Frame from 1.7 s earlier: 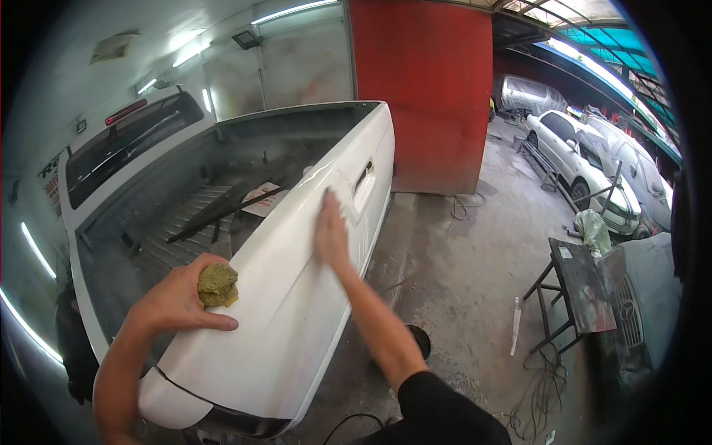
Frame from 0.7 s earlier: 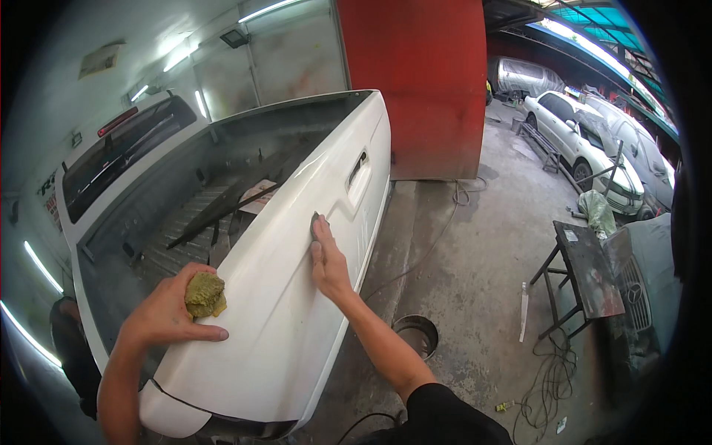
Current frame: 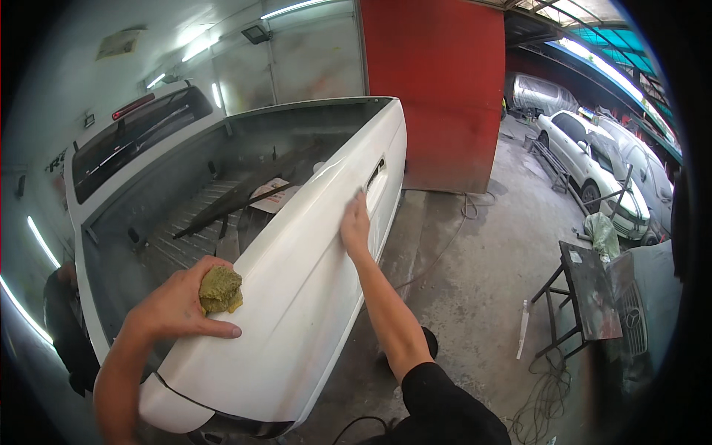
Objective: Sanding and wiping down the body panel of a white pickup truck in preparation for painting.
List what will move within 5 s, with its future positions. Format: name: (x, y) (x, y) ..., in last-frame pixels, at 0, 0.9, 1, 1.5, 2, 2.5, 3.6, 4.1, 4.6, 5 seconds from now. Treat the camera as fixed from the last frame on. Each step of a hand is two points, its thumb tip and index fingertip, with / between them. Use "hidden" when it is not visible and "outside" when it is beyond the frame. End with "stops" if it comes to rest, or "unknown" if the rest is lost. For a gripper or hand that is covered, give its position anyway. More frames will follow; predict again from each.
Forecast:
yellow-green wadded cloth: (220, 289) (240, 269) (218, 252) (214, 224) (319, 164) (183, 238) (220, 253) stops
dark gray sandpaper piece: (359, 192) (343, 187) (292, 250) (268, 255) (274, 257) (287, 221) (283, 247) (313, 205) (266, 265) (247, 283)
left hand: (237, 339)/(225, 274) (251, 307)/(237, 267) (239, 285)/(223, 258) (233, 240)/(218, 225) (307, 185)/(308, 173) (192, 250)/(182, 235) (218, 273)/(215, 253) stops
right hand: (351, 201)/(357, 192) (331, 221)/(338, 193) (289, 291)/(287, 254) (290, 290)/(263, 257) (294, 278)/(272, 252) (300, 246)/(285, 219) (309, 251)/(292, 231) (325, 209)/(315, 197) (292, 284)/(271, 258) (268, 298)/(244, 281)

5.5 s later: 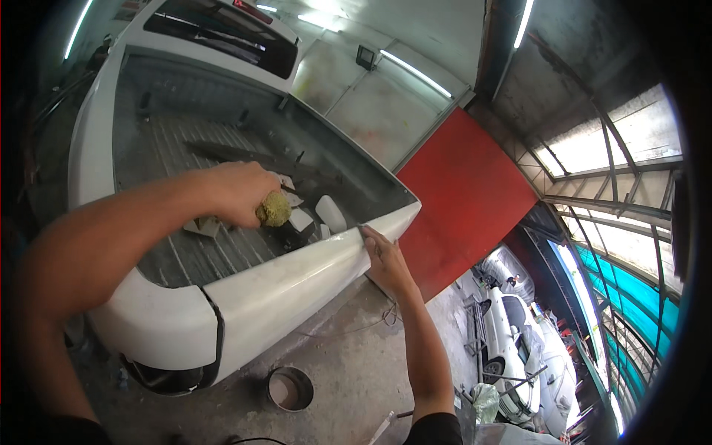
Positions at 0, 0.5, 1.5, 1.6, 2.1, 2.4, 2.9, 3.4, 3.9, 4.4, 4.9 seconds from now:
yellow-green wadded cloth: (274, 208) (271, 213) (268, 216) (271, 216) (271, 226) (259, 224) (265, 205) (325, 200) (340, 203) (372, 209) (410, 208)
dark gray sandpaper piece: (364, 230) (370, 235) (361, 227) (356, 229) (296, 260) (376, 228) (376, 222) (340, 253) (332, 279) (389, 245) (397, 273)
left hand: (251, 227)/(261, 209) (250, 226)/(256, 209) (251, 230)/(257, 213) (252, 231)/(259, 214) (254, 238)/(260, 222) (238, 236)/(244, 220) (245, 220)/(251, 203) (300, 213)/(310, 192) (314, 215)/(324, 195) (344, 216)/(351, 201) (376, 217)/(385, 205)
right hand: (367, 238)/(362, 228) (365, 246)/(368, 232) (363, 230)/(364, 226) (355, 236)/(356, 228) (289, 309)/(287, 262) (379, 234)/(376, 227) (378, 223)/(377, 223) (338, 276)/(339, 254) (334, 330)/(321, 288) (390, 256)/(387, 248) (392, 276)/(385, 267)

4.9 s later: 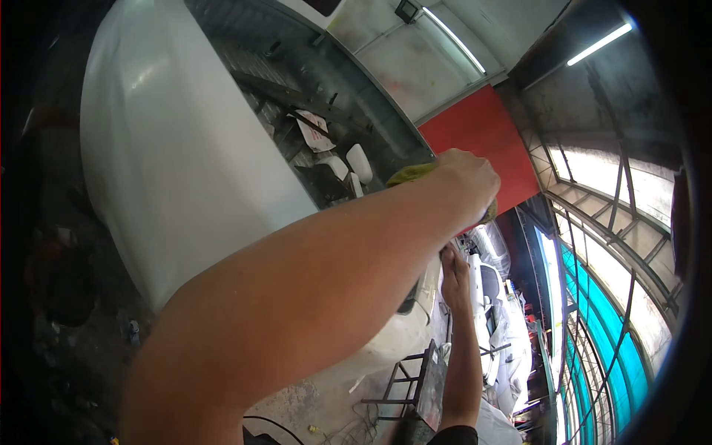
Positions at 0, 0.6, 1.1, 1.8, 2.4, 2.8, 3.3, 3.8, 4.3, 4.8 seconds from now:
yellow-green wadded cloth: (487, 210) (421, 197) (403, 189) (446, 234) (433, 220) (411, 200) (397, 195) (390, 195) (388, 196) (393, 199)
dark gray sandpaper piece: (447, 251) (413, 220) (420, 199) (412, 219) (398, 254) (370, 273) (381, 250) (404, 239) (366, 281) (395, 252)
left hand: (458, 209)/(463, 198) (395, 202)/(404, 183) (378, 196)/(388, 176) (435, 257)/(442, 232) (418, 229)/(426, 214) (394, 207)/(402, 188) (381, 207)/(393, 186) (367, 206)/(381, 187) stops
right hand: (445, 255)/(434, 242) (412, 236)/(409, 220) (419, 200)/(415, 197) (381, 280)/(384, 251) (384, 286)/(380, 254) (364, 315)/(358, 275) (380, 283)/(382, 249) (385, 267)/(387, 237) (364, 316)/(365, 281) (381, 287)/(380, 253)

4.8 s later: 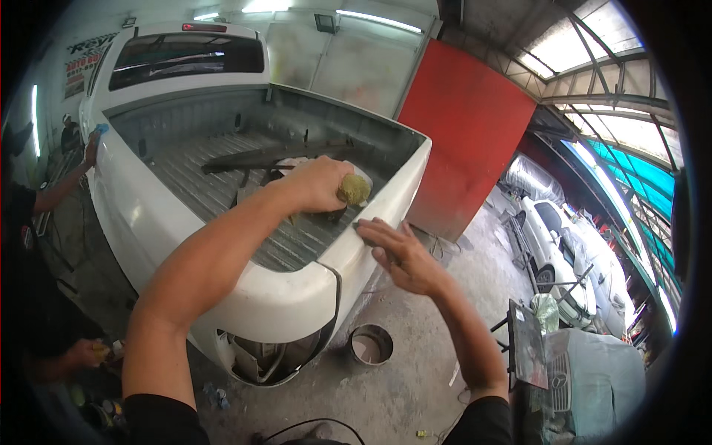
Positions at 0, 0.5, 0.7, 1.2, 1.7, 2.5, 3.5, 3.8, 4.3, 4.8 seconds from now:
yellow-green wadded cloth: (354, 189) (350, 192) (360, 188) (340, 191) (338, 193) (360, 183) (257, 248) (241, 246) (236, 245) (242, 240)
dark gray sandpaper piece: (365, 228) (330, 248) (342, 258) (356, 221) (339, 240) (360, 236) (317, 278) (291, 273) (290, 295) (291, 257)
left hand: (338, 205)/(340, 187) (337, 205)/(341, 188) (346, 205)/(348, 187) (335, 205)/(337, 188) (330, 209)/(332, 191) (374, 211)/(351, 185) (276, 259)/(268, 232) (259, 245)/(239, 235) stops
right hand: (368, 260)/(354, 234) (350, 290)/(326, 260) (350, 294)/(330, 262) (360, 244)/(352, 224) (345, 260)/(336, 236) (362, 259)/(352, 236) (301, 315)/(308, 285) (269, 319)/(279, 285) (263, 328)/(270, 292) (256, 314)/(270, 270)

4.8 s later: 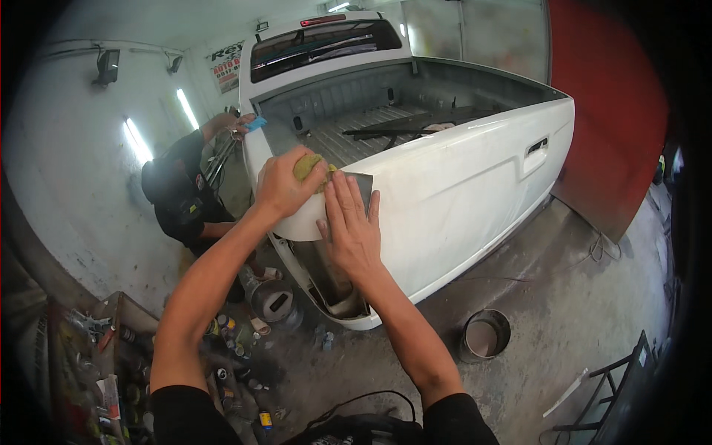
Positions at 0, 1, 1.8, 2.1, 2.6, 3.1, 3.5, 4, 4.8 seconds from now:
yellow-green wadded cloth: (309, 168) (297, 174) (288, 172) (287, 173) (284, 174) (286, 178) (298, 176) (297, 178) (304, 171)
dark gray sandpaper piece: (357, 188) (424, 161) (364, 220) (413, 191) (436, 181) (394, 180) (462, 153) (404, 168) (366, 216)
left hand: (321, 167)/(310, 166) (308, 168)/(303, 169) (300, 167)/(295, 166) (300, 167)/(295, 167) (297, 168)/(293, 170) (300, 172)/(294, 170) (306, 174)/(301, 170) (311, 172)/(304, 168) (316, 170)/(307, 167)
right hand: (321, 232)/(330, 193) (388, 192)/(413, 154) (363, 238)/(368, 210) (383, 214)/(403, 188) (415, 201)/(433, 176) (392, 199)/(413, 167) (422, 174)/(440, 149) (381, 201)/(393, 165) (335, 250)/(341, 213)

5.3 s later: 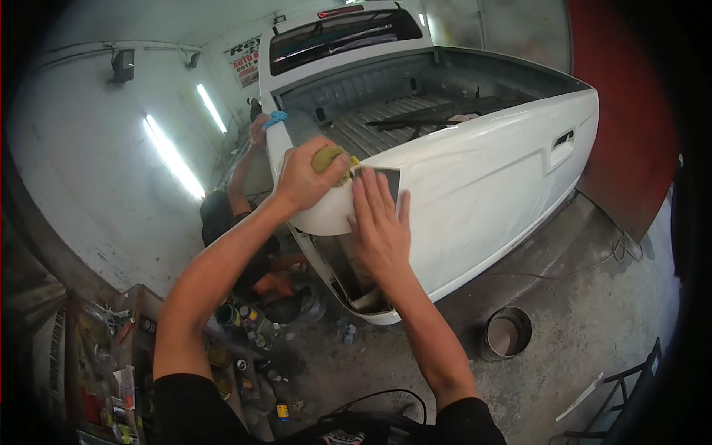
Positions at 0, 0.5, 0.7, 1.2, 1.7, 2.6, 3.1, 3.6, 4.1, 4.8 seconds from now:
yellow-green wadded cloth: (330, 161) (327, 160) (328, 159) (343, 153) (357, 150) (376, 142) (348, 152) (328, 162) (325, 168) (312, 173)
dark gray sandpaper piece: (383, 184) (388, 222) (384, 192) (394, 177) (412, 203) (417, 210) (417, 213) (432, 202) (479, 172) (539, 143)
left hand: (341, 158)/(333, 155) (343, 161)/(334, 158) (345, 158)/(337, 155) (355, 157)/(342, 154) (368, 154)/(353, 155) (381, 151)/(364, 151) (356, 159)/(342, 157) (341, 159)/(331, 159) (334, 165)/(325, 163) (323, 165)/(315, 166)
right hand: (353, 227)/(360, 190) (358, 247)/(365, 214) (358, 231)/(361, 196) (379, 223)/(368, 182) (403, 243)/(401, 207) (406, 229)/(426, 198) (404, 234)/(415, 206) (426, 220)/(438, 194) (471, 186)/(481, 165) (531, 151)/(536, 144)

